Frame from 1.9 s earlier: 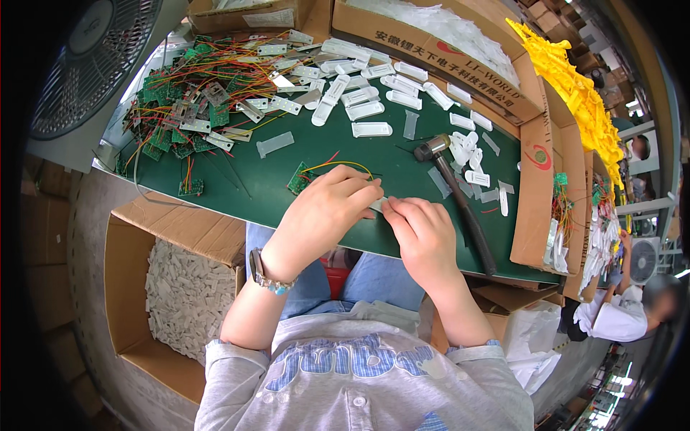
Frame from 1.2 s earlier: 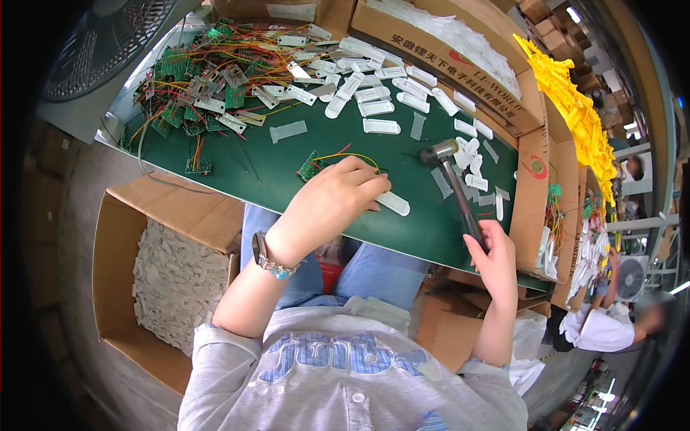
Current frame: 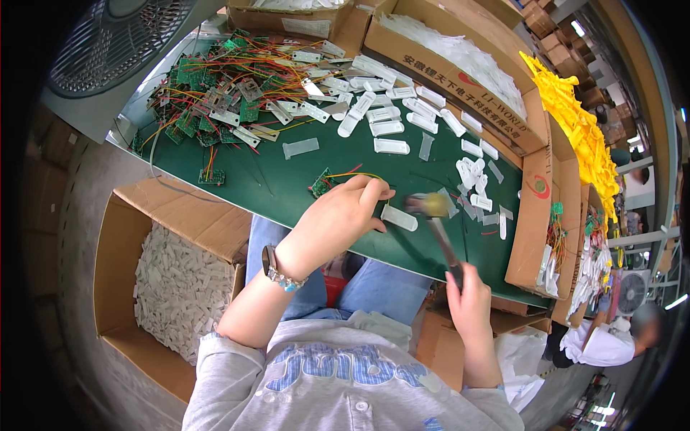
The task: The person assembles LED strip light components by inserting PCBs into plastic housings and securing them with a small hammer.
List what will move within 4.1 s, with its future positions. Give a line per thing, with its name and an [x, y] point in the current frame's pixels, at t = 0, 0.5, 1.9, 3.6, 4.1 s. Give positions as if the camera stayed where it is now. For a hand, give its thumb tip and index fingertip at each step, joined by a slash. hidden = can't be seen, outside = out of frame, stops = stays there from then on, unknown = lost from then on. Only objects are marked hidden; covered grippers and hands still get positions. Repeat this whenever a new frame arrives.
small hammer with black handle: [442, 237] [470, 230] [454, 219] stops
green circuit board with wires: [321, 183] [319, 182] [554, 219] hidden hidden
white plastic housing: [399, 218] [397, 216] [548, 273] hidden hidden
white plastic housing: [481, 201] [481, 201] [481, 201] [394, 227] [392, 226]
left hand: [380, 227]/[381, 195] [379, 227]/[387, 193] [403, 238]/[441, 214] [328, 86]/[343, 71] outside
right hand: [446, 276]/[456, 262] [470, 272]/[479, 258] [554, 278]/[556, 270] [397, 239]/[399, 231] [393, 239]/[393, 229]

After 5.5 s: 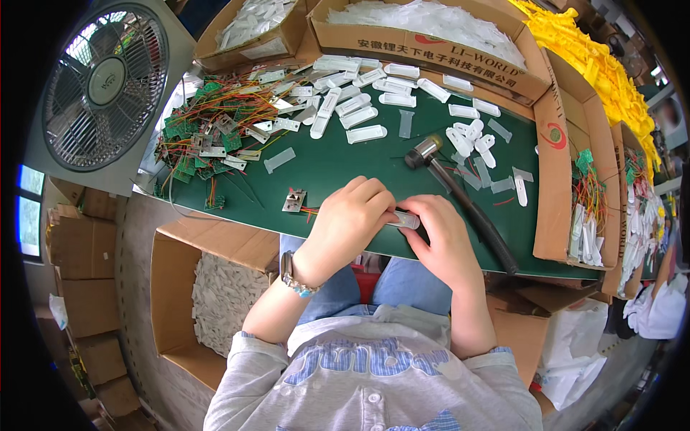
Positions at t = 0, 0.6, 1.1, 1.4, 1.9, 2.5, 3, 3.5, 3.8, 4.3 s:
white plastic housing: [405, 220] [385, 215] [388, 215] stops
green circuit board with wires: [294, 200] [294, 201] [296, 197] [294, 201] [298, 208] [298, 213] [299, 209] [304, 198] [313, 189] [312, 191]
left hand: [388, 216]/[386, 209] [369, 215]/[369, 210] [370, 213]/[369, 209] [364, 219]/[366, 214] [365, 239]/[370, 229] [361, 236]/[360, 223] [365, 232]/[369, 209] [364, 232]/[373, 204] [366, 234]/[376, 205] [372, 236]/[375, 211]
right hand: [402, 230]/[402, 205] [405, 230]/[393, 209] [408, 235]/[396, 218] [409, 236]/[394, 221] stops

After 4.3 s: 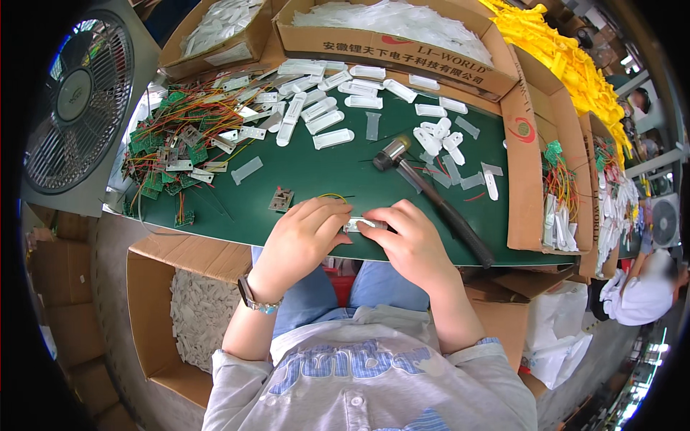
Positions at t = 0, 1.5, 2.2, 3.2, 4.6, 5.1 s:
small hammer with black handle: [429, 194] [429, 194] [429, 194] [433, 191] [521, 243] [468, 210]
clear plastic cover: [492, 169] [363, 224] [372, 224] stops
left hand: [345, 241]/[347, 216] [353, 240]/[358, 198] [351, 241]/[347, 225] [353, 238]/[350, 224] [356, 240]/[354, 221] [356, 240]/[346, 206]
right hand: [375, 241]/[363, 226] [379, 236]/[371, 226] [377, 239]/[364, 225] [463, 233]/[471, 211] [484, 284]/[492, 272] [457, 269]/[467, 248]

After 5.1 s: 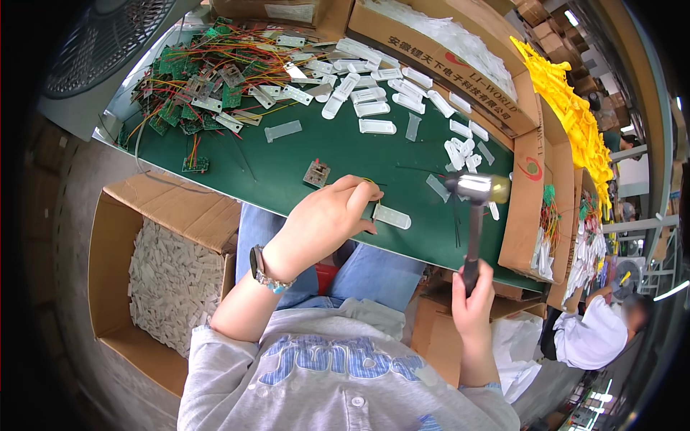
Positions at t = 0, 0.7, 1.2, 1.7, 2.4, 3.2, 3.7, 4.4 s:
small hammer with black handle: [475, 224] [451, 213] stops
white plastic housing: [392, 217] [381, 210] [585, 233] hidden hidden hidden hidden hidden
green circuit board with wires: [317, 173] [311, 172] [576, 197] hidden hidden hidden hidden hidden
white plastic housing: [409, 103] [409, 103] [409, 103] [409, 103] [377, 154] [394, 201] [394, 205] [391, 207]
clear plastic cover: [392, 217] [381, 210] [585, 233] hidden hidden hidden hidden hidden
left hand: [371, 230]/[372, 195] [399, 290]/[428, 276] outside [341, 184]/[357, 164] [342, 183]/[351, 155] [295, 76]/[297, 74] unknown
right hand: [452, 275]/[465, 258] [389, 226]/[384, 208] [577, 240]/[589, 231] [520, 193]/[522, 187] [389, 165]/[388, 155] [382, 232]/[385, 221] [387, 232]/[389, 223] [391, 233]/[391, 222]

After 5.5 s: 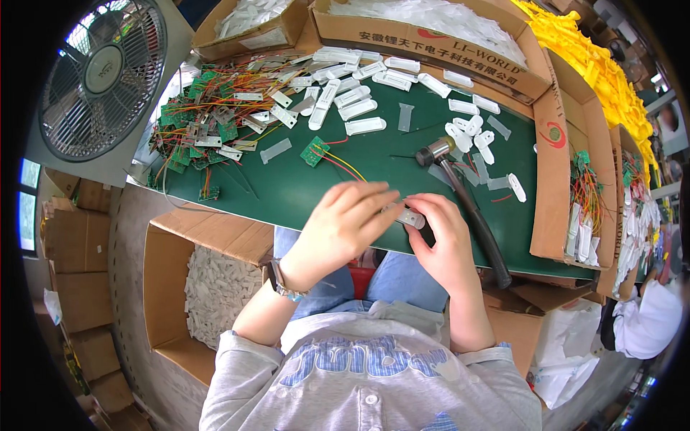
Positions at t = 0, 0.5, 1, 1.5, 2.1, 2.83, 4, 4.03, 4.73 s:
white plastic housing: [408, 217] [396, 213] stops
green circuit board with wires: [315, 151] [313, 153] [309, 161] [311, 162] [302, 186] [315, 173] [315, 177] stops
clear plastic cover: [498, 183] [498, 183] [498, 183] [498, 183] [498, 183] [498, 183] [449, 225] [446, 227] [427, 215]
left hand: [379, 228]/[397, 206] [368, 198]/[370, 196] [368, 204]/[372, 198] [368, 218]/[374, 205] [364, 237]/[367, 225] [373, 228]/[389, 200] [380, 229]/[387, 209] [380, 229]/[387, 209] [381, 232]/[390, 198]
right hand: [409, 228]/[408, 202] [408, 231]/[396, 213] [407, 231]/[398, 218] [408, 234]/[399, 220] [409, 235]/[395, 222] [409, 237]/[396, 225] [462, 223]/[464, 210] [450, 230]/[454, 215] [434, 231]/[430, 213]

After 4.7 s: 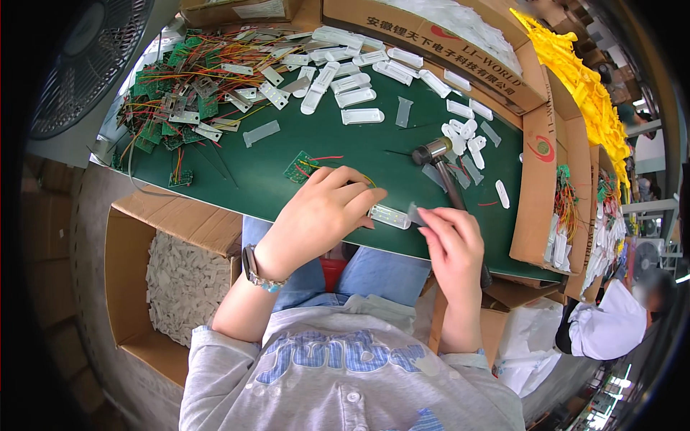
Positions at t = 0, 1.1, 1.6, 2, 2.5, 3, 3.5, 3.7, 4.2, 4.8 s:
small hammer with black handle: [454, 196] [456, 197] [503, 207] [496, 259] [435, 239] [455, 190] [463, 198] stops
white plastic housing: [389, 217] [393, 218] [393, 217] [392, 216] [390, 217] [388, 215] [494, 149] [633, 218] [566, 238] hidden
green circuit board with wires: [301, 168] [303, 167] [306, 166] [306, 166] [311, 167] [305, 170] [540, 150] [604, 154] [570, 183] hidden
clear plastic cover: [416, 214] [392, 218] [392, 217] [391, 217] [389, 218] [388, 215] [495, 149] [633, 218] [566, 238] hidden
left hand: [367, 229]/[382, 195] [368, 224]/[374, 211] [370, 223]/[378, 209] [372, 223]/[376, 208] [373, 230]/[371, 189] [367, 231]/[369, 191] [344, 194]/[334, 170] [346, 185]/[350, 163] [357, 189]/[358, 164] [356, 182]/[363, 163]
right hand: [420, 230]/[421, 212] [463, 238]/[478, 222] [476, 265]/[487, 258] [469, 290]/[476, 283] [446, 282]/[460, 262] [463, 226]/[472, 203] [492, 170]/[498, 146] [630, 208]/[646, 201] [567, 223]/[572, 214] [438, 92]/[442, 84]

